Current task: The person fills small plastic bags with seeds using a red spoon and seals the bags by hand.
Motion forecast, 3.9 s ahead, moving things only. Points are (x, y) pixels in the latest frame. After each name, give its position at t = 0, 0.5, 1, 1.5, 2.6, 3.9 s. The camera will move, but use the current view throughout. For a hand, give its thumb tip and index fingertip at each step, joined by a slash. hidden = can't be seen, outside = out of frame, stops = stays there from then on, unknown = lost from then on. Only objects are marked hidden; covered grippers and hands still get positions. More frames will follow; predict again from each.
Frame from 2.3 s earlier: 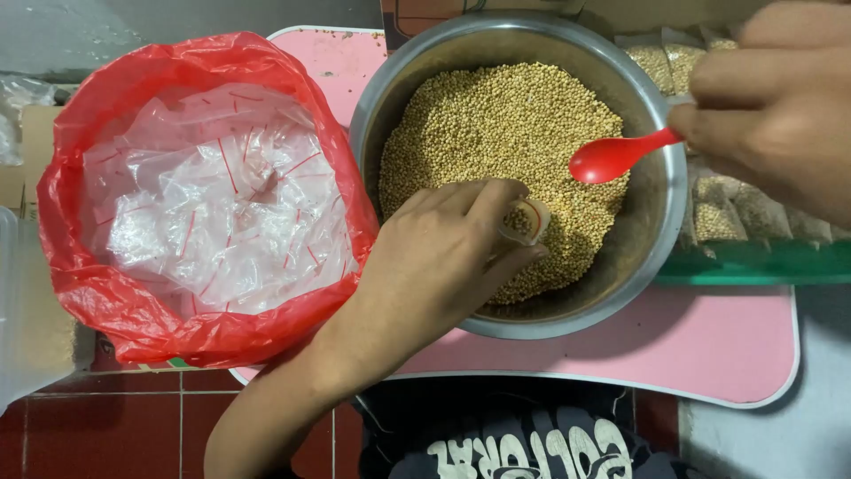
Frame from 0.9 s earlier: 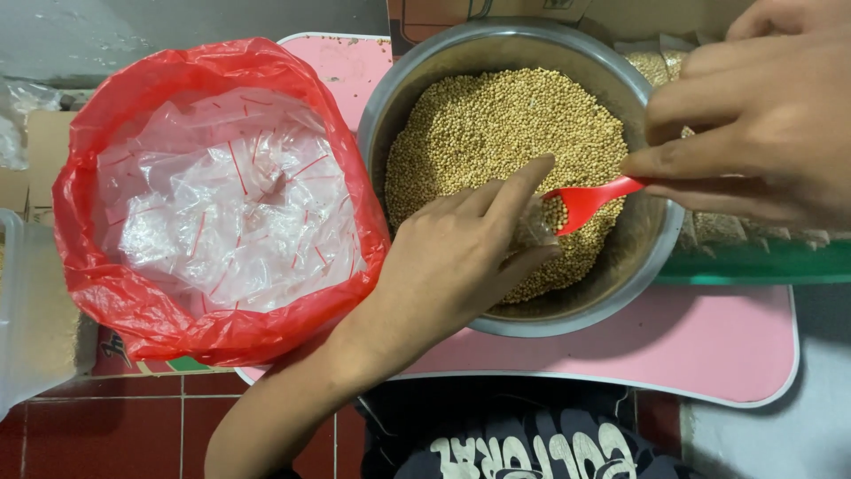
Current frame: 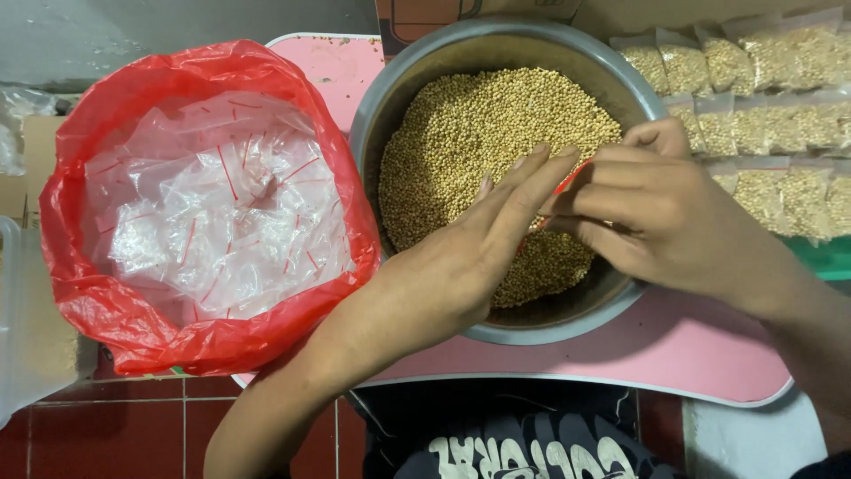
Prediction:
red plastic spoon: (564, 185) (550, 203) stops
small clear zip bag: (539, 224) (560, 227) (564, 239) (574, 259) (572, 259) (686, 173)
left hand: (471, 269)/(570, 162) (544, 233)/(543, 201) (548, 233)/(559, 219) (564, 253)/(569, 248) (563, 252)/(571, 244) (567, 258)/(533, 184)
right hand: (566, 228)/(553, 220) (577, 228)/(578, 221) (561, 253)/(570, 230) (577, 237)/(575, 248) (561, 257)/(576, 248) (664, 212)/(685, 146)

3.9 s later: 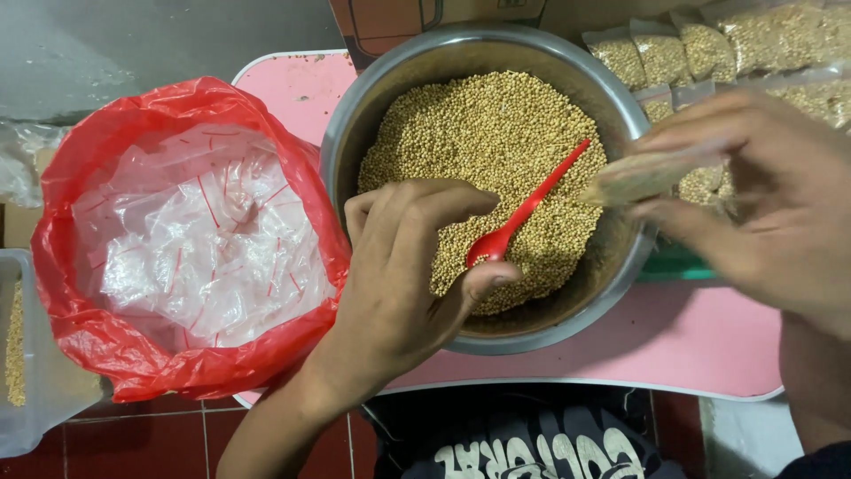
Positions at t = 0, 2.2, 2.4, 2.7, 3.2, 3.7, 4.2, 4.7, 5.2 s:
small clear zip bag: hidden hidden hidden hidden hidden hidden (380, 229) (543, 201) (513, 226)
left hand: (519, 277)/(483, 203) (487, 347)/(451, 251) (257, 324)/(268, 278) (199, 257)/(214, 224) (279, 194)/(240, 181) (278, 220)/(253, 188) (367, 236)/(330, 168) (531, 207)/(543, 152) (523, 226)/(495, 183)

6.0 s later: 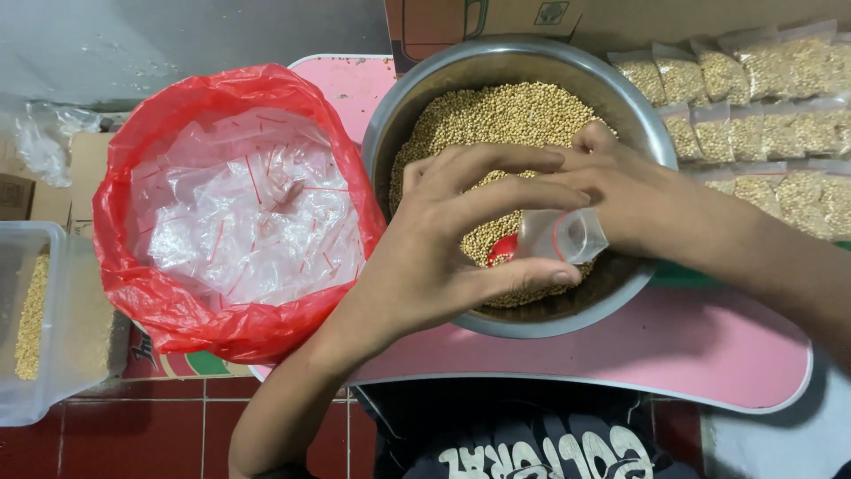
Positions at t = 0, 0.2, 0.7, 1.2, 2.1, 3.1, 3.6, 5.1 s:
red plastic spoon: (521, 234) (536, 217) (507, 244) (616, 178) (525, 201) (631, 176) (611, 189) (552, 207)
small clear zip bag: (558, 236) (561, 235) (537, 208) (507, 219) (520, 206) (528, 224) (526, 223) (542, 221)
left hand: (571, 280)/(580, 206) (571, 290)/(574, 201) (560, 243)/(540, 185) (520, 239)/(495, 203) (539, 224)/(510, 191) (545, 242)/(517, 204) (540, 233)/(507, 214) (544, 245)/(537, 200)
right hand: (541, 242)/(539, 252) (555, 216)/(569, 227) (535, 232)/(564, 249) (649, 163)/(611, 157) (565, 206)/(571, 204) (661, 183)/(637, 156) (635, 179)/(618, 165) (558, 245)/(559, 229)

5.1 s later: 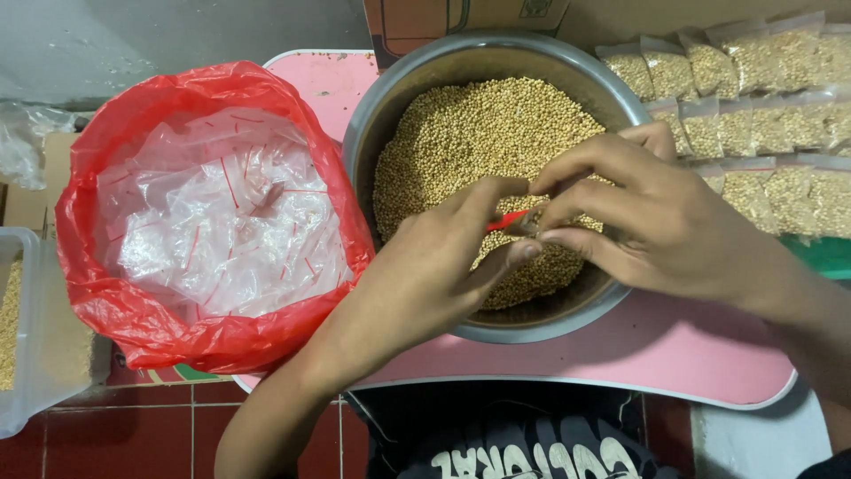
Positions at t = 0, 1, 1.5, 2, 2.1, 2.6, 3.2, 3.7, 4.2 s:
small clear zip bag: (529, 224) (547, 242) (544, 236) (553, 258) (551, 257) (553, 279) (571, 266) (570, 233) (564, 245)
left hand: (532, 249)/(524, 203) (535, 233)/(529, 231) (513, 219)/(515, 220) (529, 235)/(533, 237) (533, 237)/(535, 239) (551, 267)/(544, 255) (545, 277)/(533, 254) (579, 277)/(533, 279) (563, 239)/(537, 229)
right hand: (546, 247)/(547, 232) (568, 233)/(563, 233) (557, 245)/(562, 228) (558, 253)/(571, 246) (559, 257)/(571, 246) (574, 266)/(586, 265) (603, 265)/(612, 268) (607, 228)/(610, 230) (575, 260)/(569, 215)

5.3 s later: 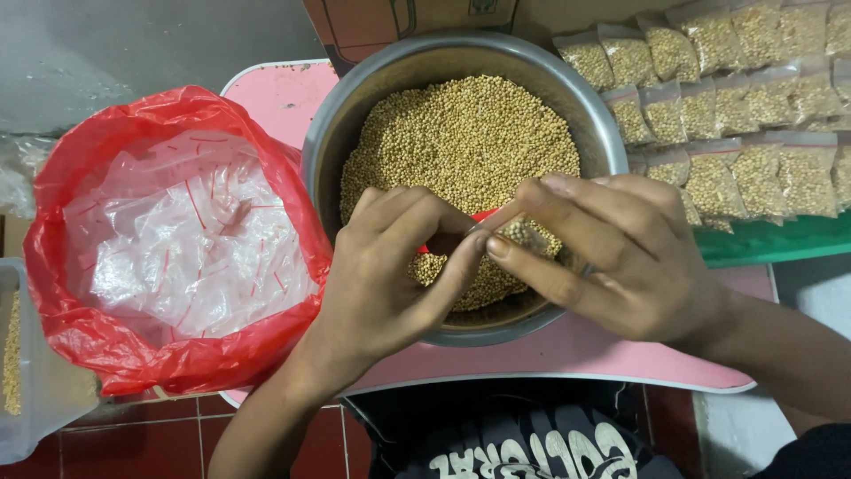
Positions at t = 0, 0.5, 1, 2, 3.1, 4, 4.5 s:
red plastic spoon: (488, 214) (488, 214) (488, 214) (488, 214) (476, 227) (508, 193) (525, 173)
small clear zip bag: (516, 229) (677, 157) (687, 110) hidden (653, 113) stops
small clear zip bag: hidden hidden hidden hidden (162, 210) (433, 229) (458, 194)
left hand: (480, 232)/(466, 244) (505, 254)/(498, 228) (513, 257)/(504, 237) (270, 254)/(293, 246) (209, 230)/(133, 144) (417, 249)/(442, 136) (485, 214)/(456, 124)
right hand: (528, 240)/(500, 239) (648, 201)/(646, 137) (663, 153)/(660, 81) (670, 169)/(623, 108) (536, 230)/(496, 213) (464, 186)/(485, 197) (556, 183)/(539, 168)

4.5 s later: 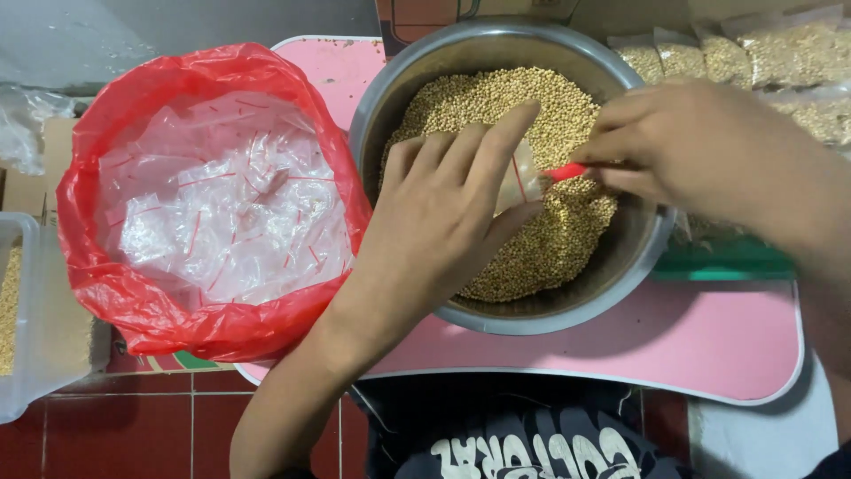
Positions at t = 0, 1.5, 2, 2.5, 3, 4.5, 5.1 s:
red plastic spoon: (574, 169) (535, 200) (576, 182) (627, 160) (605, 178) (599, 177) (595, 158)
small clear zip bag: (519, 180) (538, 174) (513, 180) (523, 209) (524, 208) (531, 211) (523, 179)
left hand: (541, 203)/(531, 108) (569, 214)/(514, 99) (546, 220)/(499, 91) (540, 239)/(536, 136) (546, 234)/(537, 136) (549, 239)/(536, 115) (529, 205)/(527, 106)
right hand: (602, 183)/(583, 166) (597, 173)/(603, 187) (559, 213)/(573, 221) (655, 164)/(626, 142) (681, 148)/(685, 162) (646, 169)/(620, 144) (645, 130)/(631, 138)

